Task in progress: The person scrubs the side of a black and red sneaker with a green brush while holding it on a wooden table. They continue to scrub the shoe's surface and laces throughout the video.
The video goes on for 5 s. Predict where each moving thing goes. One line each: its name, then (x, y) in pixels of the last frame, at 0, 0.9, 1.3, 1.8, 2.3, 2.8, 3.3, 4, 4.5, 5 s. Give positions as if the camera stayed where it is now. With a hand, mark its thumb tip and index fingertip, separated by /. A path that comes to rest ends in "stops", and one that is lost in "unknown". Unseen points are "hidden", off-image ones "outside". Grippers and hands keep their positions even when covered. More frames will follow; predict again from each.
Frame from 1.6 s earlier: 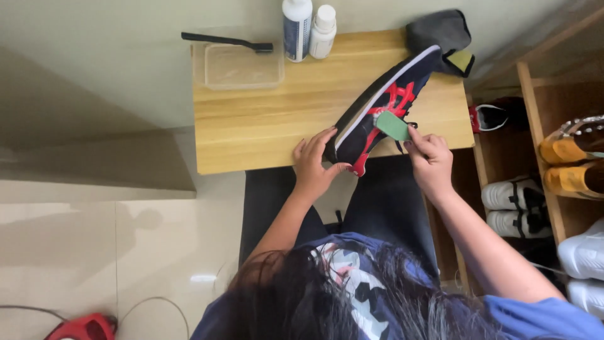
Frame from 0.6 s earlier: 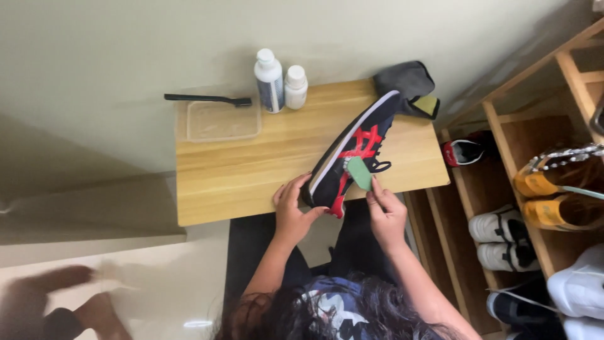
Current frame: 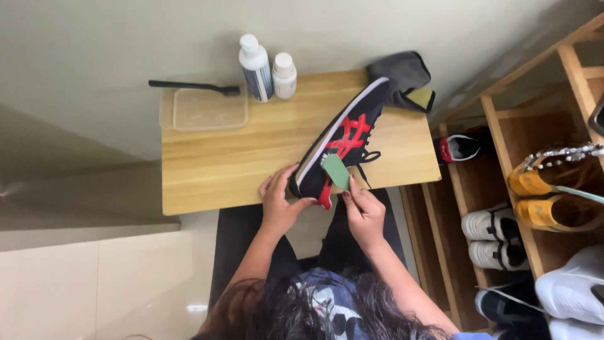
green scrub brush: (337, 172) (343, 165) (331, 172) (326, 185) (353, 168) (322, 192) (335, 169) (335, 178) (343, 184) (328, 187)
right hand: (347, 194)/(351, 179) (356, 187)/(356, 173) (345, 189)/(346, 176) (345, 197)/(345, 187) (361, 190)/(363, 178) (339, 203)/(340, 193) (350, 188)/(350, 177) (348, 197)/(350, 186) (356, 203)/(358, 190) (347, 200)/(347, 189)

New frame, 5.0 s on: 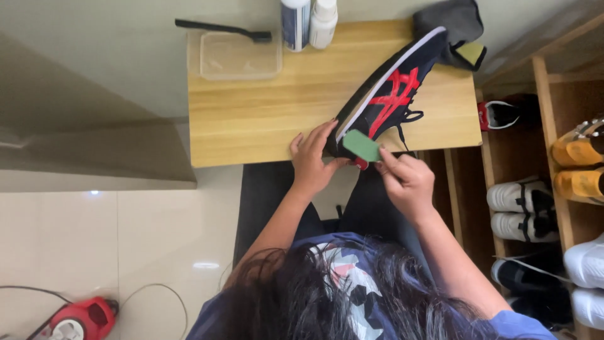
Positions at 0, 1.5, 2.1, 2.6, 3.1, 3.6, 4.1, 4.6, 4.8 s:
green scrub brush: (362, 146) (384, 133) (389, 130) (386, 130) (370, 129) (360, 138) (366, 134) (372, 129) (374, 130)
black and red sneaker: (389, 96) (386, 99) (340, 121) (340, 121) (379, 94) (385, 97) stops
left hand: (352, 159)/(336, 120) (345, 156)/(333, 120) (344, 200)/(336, 203) (359, 206)/(364, 190) (356, 159)/(328, 107) (350, 160)/(333, 117) stops
right hand: (381, 161)/(383, 150) (393, 155)/(398, 142) (399, 150)/(404, 139) (395, 148)/(400, 139) (382, 148)/(389, 135) (380, 152)/(383, 140) (387, 149)/(390, 137) stops

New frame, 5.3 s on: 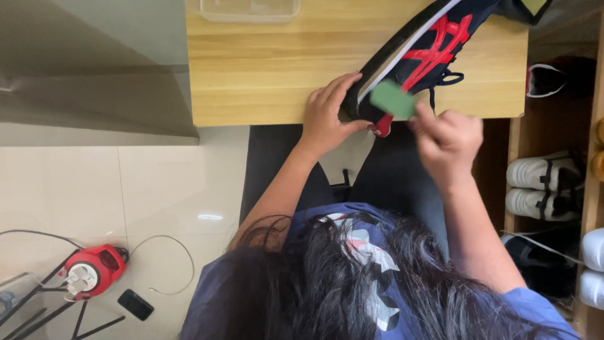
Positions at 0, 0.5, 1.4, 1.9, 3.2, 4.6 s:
green scrub brush: (394, 100) (388, 107) (402, 99) (402, 97) (409, 89) (437, 77)
right hand: (414, 117)/(416, 106) (412, 119)/(413, 109) (417, 119)/(424, 105) (419, 117)/(426, 102) (425, 113)/(430, 100) (439, 107)/(447, 95)

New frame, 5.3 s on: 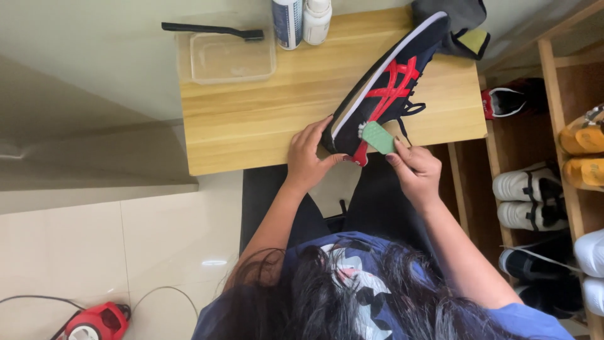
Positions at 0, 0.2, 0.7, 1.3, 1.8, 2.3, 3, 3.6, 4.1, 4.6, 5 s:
green scrub brush: (378, 138) (394, 123) (394, 122) (382, 127) (382, 125) (371, 125) (368, 127) (355, 141) (345, 135) (357, 126) (358, 143)
right hand: (393, 152)/(400, 139) (401, 146)/(409, 132) (400, 145)/(406, 132) (394, 146)/(399, 134) (397, 145)/(399, 132) (390, 143)/(390, 132) (390, 144)/(387, 132) (379, 150)/(378, 138) (369, 144)/(370, 131) (376, 143)/(378, 129) (377, 152)/(378, 141)

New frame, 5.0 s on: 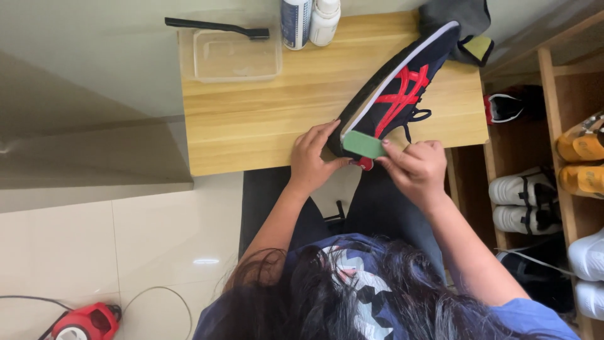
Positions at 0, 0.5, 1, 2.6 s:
green scrub brush: (364, 145) (374, 145) (393, 131) (382, 138)
right hand: (382, 156)/(385, 144) (386, 161)/(392, 149) (400, 151)/(410, 138) (390, 159)/(399, 144)

